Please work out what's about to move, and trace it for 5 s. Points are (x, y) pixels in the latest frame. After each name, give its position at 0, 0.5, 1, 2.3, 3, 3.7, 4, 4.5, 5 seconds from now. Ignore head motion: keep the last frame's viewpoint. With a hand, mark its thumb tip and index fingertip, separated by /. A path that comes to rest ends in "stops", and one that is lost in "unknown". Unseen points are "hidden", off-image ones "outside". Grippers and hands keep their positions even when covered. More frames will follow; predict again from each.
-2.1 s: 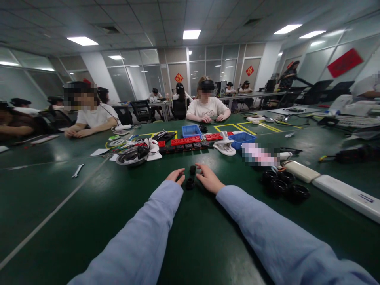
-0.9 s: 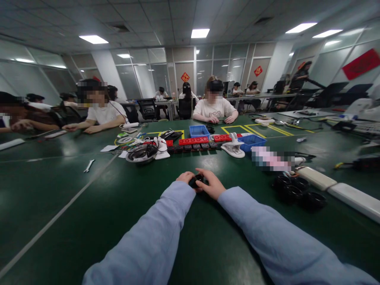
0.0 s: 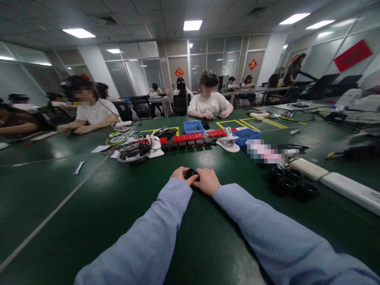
black plastic threaded ring: (193, 174) (199, 178) (194, 175) (196, 179) stops
left hand: (196, 176)/(189, 170) (195, 181)/(195, 172) (196, 177)/(189, 171) (193, 182)/(191, 175) (194, 185)/(192, 176) (195, 185)/(195, 175) (196, 185)/(193, 176) (195, 182)/(195, 173) (196, 186)/(195, 176)
right hand: (192, 181)/(197, 179) (198, 186)/(194, 182) (192, 181)/(196, 177) (192, 191)/(193, 177) (194, 192)/(198, 185) (200, 190)/(198, 185) (196, 192)/(200, 184) (194, 193)/(197, 177) (200, 190)/(199, 183)

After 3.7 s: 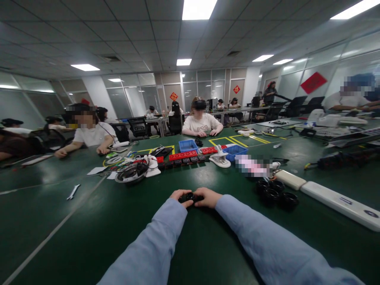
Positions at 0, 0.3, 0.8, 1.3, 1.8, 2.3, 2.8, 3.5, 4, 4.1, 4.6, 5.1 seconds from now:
right hand: (196, 207)/(193, 202) (192, 209)/(195, 201) (190, 210)/(192, 194) (196, 206)/(195, 200) (191, 209)/(189, 191) (197, 205)/(196, 202) (190, 205)/(194, 197) (197, 204)/(196, 201) stops

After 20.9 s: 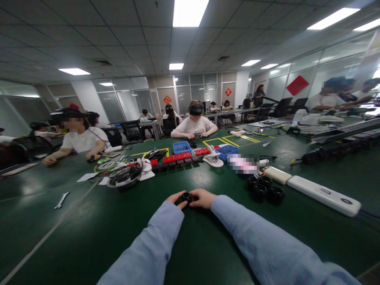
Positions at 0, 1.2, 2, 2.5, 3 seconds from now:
right hand: (190, 206)/(190, 203) (191, 206)/(191, 201) (189, 205)/(188, 199) (184, 206)/(190, 201) (189, 206)/(187, 196)

